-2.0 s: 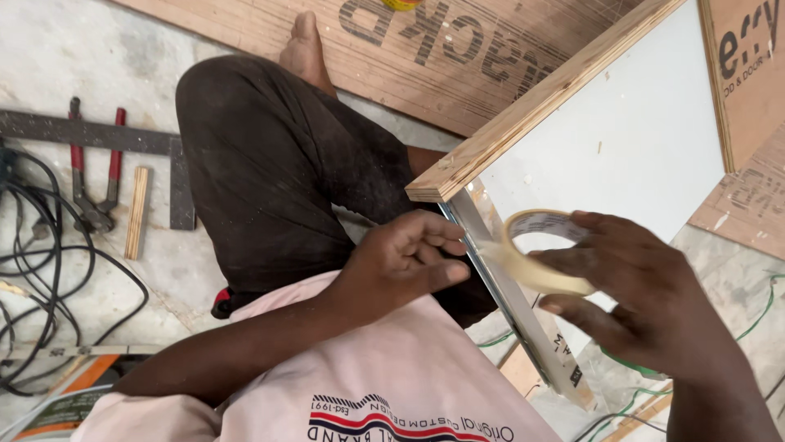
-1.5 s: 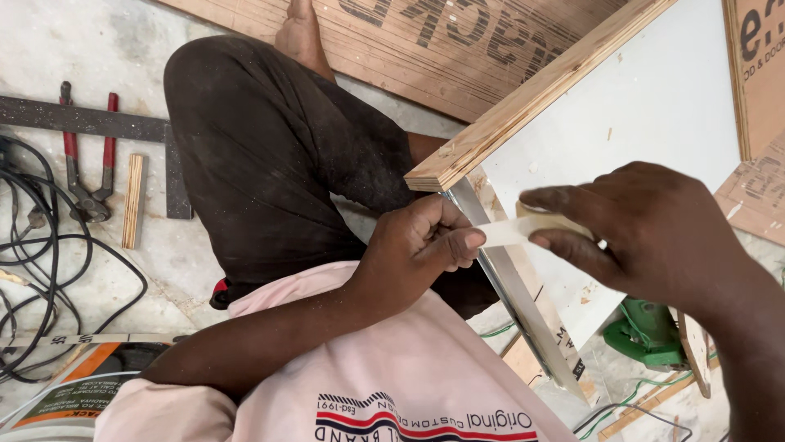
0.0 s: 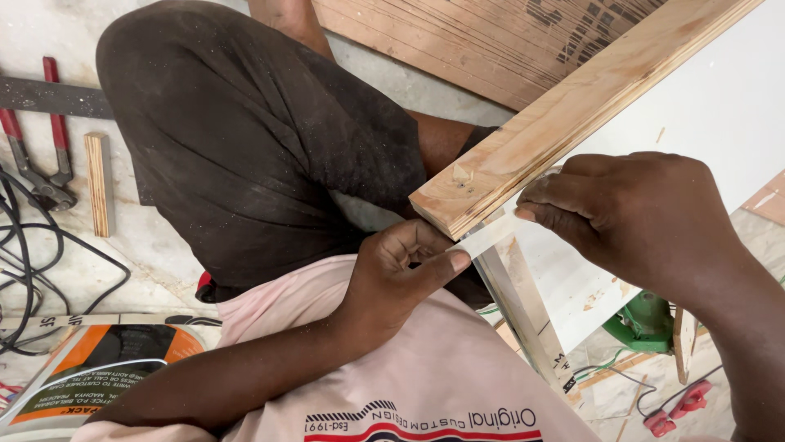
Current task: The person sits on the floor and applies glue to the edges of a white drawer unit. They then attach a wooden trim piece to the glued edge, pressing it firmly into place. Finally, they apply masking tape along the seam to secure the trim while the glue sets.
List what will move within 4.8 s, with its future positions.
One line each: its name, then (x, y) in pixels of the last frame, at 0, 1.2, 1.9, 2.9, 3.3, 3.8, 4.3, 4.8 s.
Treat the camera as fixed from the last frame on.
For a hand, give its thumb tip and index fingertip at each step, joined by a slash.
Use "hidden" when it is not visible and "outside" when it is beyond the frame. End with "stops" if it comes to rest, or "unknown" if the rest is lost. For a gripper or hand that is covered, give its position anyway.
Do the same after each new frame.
masking tape roll: (540, 196) hidden hidden hidden hidden hidden hidden (557, 233)
white plywood drawer unit: (626, 141) (634, 147) (638, 147) (649, 149) (649, 150) (648, 158) (651, 162) (638, 181)
left hand: (459, 258)/(454, 261) (452, 242)/(451, 245) (460, 223)/(466, 237) (470, 225)/(457, 192) (485, 231)/(473, 171) (486, 235)/(459, 179) (501, 254)/(519, 227) (511, 240)/(527, 217)
right hand: (526, 220)/(539, 198) (512, 212)/(527, 190) (505, 211)/(508, 194) (512, 209)/(514, 192) (510, 211)/(512, 195) (513, 209)/(515, 192) (522, 213)/(520, 201) (534, 208)/(529, 216)

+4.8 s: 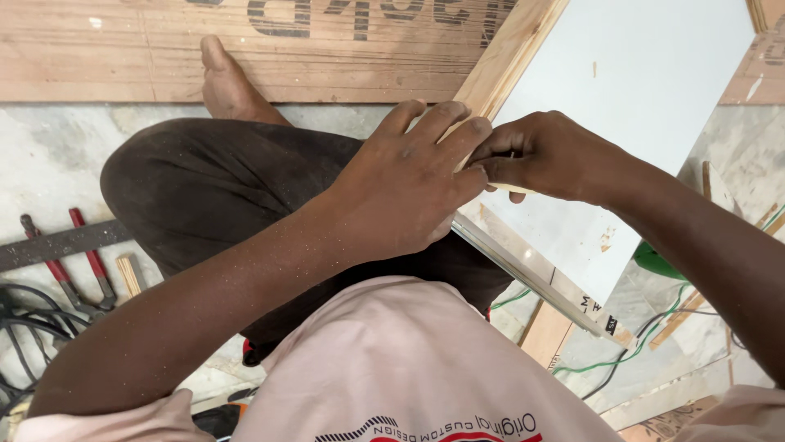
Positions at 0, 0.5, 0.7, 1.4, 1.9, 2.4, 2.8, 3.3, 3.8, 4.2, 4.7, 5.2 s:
masking tape roll: (505, 187) (514, 165) (519, 155) (532, 122) (565, 127) (551, 153) stops
white plywood drawer unit: (607, 117) (611, 119) (620, 123) (624, 119) (609, 110) (605, 126) (589, 127) (582, 125) (581, 126) (579, 130) (577, 127) (572, 130)
left hand: (455, 203)/(462, 178) (475, 170)/(466, 144) (468, 164)/(465, 143) (468, 165)/(462, 152) (466, 160)/(461, 155) (472, 156)/(475, 137) (451, 216)/(423, 132) (446, 203)/(414, 166) (452, 204)/(419, 175) (451, 201)/(422, 171) (451, 197)/(422, 165) (451, 204)/(430, 160)
right hand: (480, 169)/(481, 178) (482, 167)/(480, 165) (489, 162)/(487, 162) (511, 118)/(512, 111) (539, 140)/(565, 127) (471, 170)/(471, 147) (464, 157)/(462, 161) (460, 170)/(450, 167) (461, 179)/(446, 176) (462, 179)/(449, 168) (486, 177)/(473, 185) (447, 202)/(464, 177)

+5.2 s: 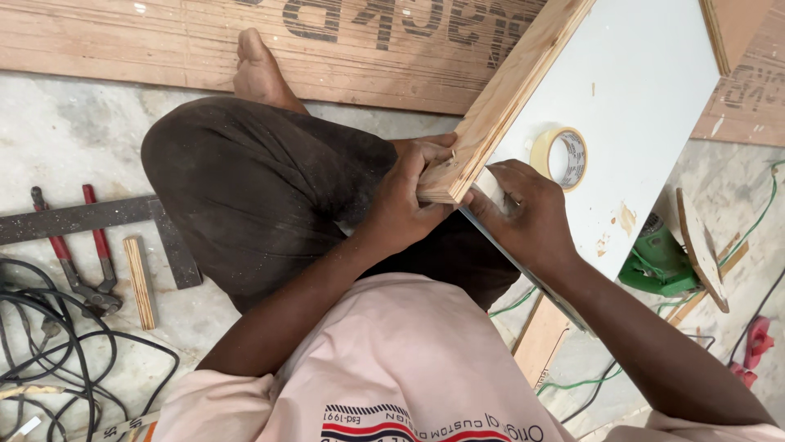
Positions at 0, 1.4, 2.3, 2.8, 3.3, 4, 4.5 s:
white plywood drawer unit: (589, 129) (599, 119) (618, 113) (535, 64) (518, 46) outside outside
left hand: (464, 199)/(445, 155) (458, 213)/(454, 153) (450, 198)/(439, 131) (305, 27)/outside outside outside unknown
right hand: (463, 197)/(478, 173) (491, 188)/(503, 163) (500, 214)/(537, 176) (513, 254)/(555, 220) (519, 238)/(527, 203) (535, 108)/(525, 98) (486, 94)/(463, 79)

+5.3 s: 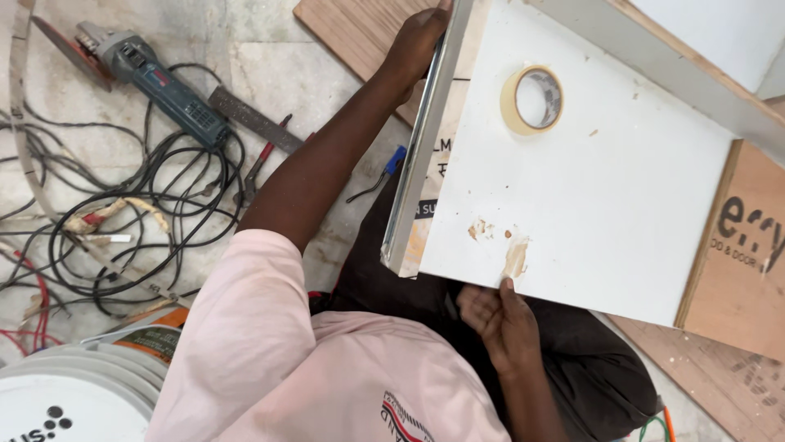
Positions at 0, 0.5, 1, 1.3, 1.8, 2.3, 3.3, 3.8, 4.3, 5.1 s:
masking tape roll: (532, 101) (532, 101) (562, 120) (601, 128) (645, 139) (658, 140) (690, 144) (693, 180) (701, 204) (636, 178)
white plywood drawer unit: (589, 172) (583, 171) (614, 186) (620, 173) (616, 155) (660, 191) (617, 202) (621, 204) (686, 238) (686, 238)
left hand: (447, 10)/(463, 27) (402, 69)/(407, 64) (432, 162)/(439, 150) (504, 152)/(497, 135) (546, 166)/(531, 134) (557, 205)/(548, 168) (527, 189)/(535, 153) (479, 191)/(485, 179) (490, 168)/(476, 180) (597, 130)/(597, 105)
right hand: (503, 284)/(486, 292) (543, 175)/(556, 147) (557, 160)/(565, 147) (592, 167)/(609, 157) (636, 180)/(647, 178) (594, 200)/(609, 197) (650, 177)/(665, 173) (671, 206)/(682, 205) (715, 230)/(697, 209) (658, 206)/(634, 189)

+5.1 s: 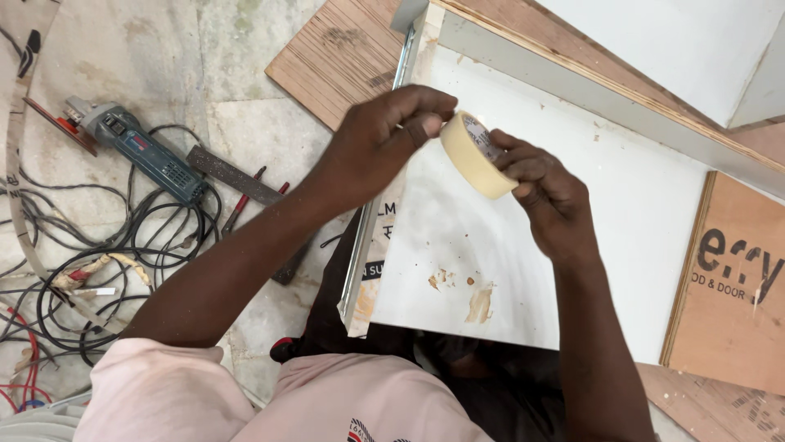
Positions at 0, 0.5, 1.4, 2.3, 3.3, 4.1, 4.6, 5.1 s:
masking tape roll: (478, 155) (500, 165) (466, 160) (457, 169) (437, 221) (462, 206) (487, 148) (487, 138)
white plywood drawer unit: (564, 215) (564, 215) (564, 215) (504, 144) (473, 121) (505, 253) stops
left hand: (436, 118)/(447, 102) (475, 242)/(486, 140) (451, 142)/(437, 141) (370, 180)/(354, 158) (396, 205)/(398, 190) (390, 194)/(384, 189) (445, 99)/(441, 106) (480, 106)/(464, 113)
right hand: (517, 181)/(505, 172) (557, 153)/(525, 162) (459, 197)/(476, 176) (455, 175)/(463, 169) (431, 217)/(432, 191) (465, 202)/(465, 181) (493, 175)/(503, 147) (487, 150)/(499, 123)

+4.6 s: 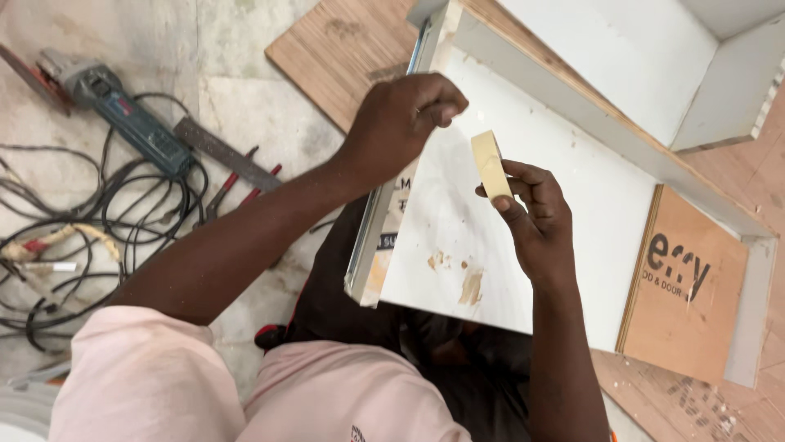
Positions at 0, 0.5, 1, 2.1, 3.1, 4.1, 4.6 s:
masking tape roll: (492, 166) (501, 160) (516, 131) (518, 165) (522, 176) (512, 181) (488, 176)
white plywood drawer unit: (558, 221) (558, 221) (558, 221) (565, 290) (571, 302) (583, 310) (584, 303)
left hand: (462, 109)/(454, 115) (499, 124)/(480, 128) (511, 97)/(480, 92) (471, 86)/(452, 87) (477, 113)/(462, 115) (501, 145)/(488, 89) (490, 123)/(481, 90)
right hand: (495, 196)/(508, 166) (501, 174)/(516, 145) (518, 123)/(527, 112) (493, 125)/(500, 143) (489, 138)/(497, 143) (492, 146)/(486, 147) (480, 128)/(483, 140)

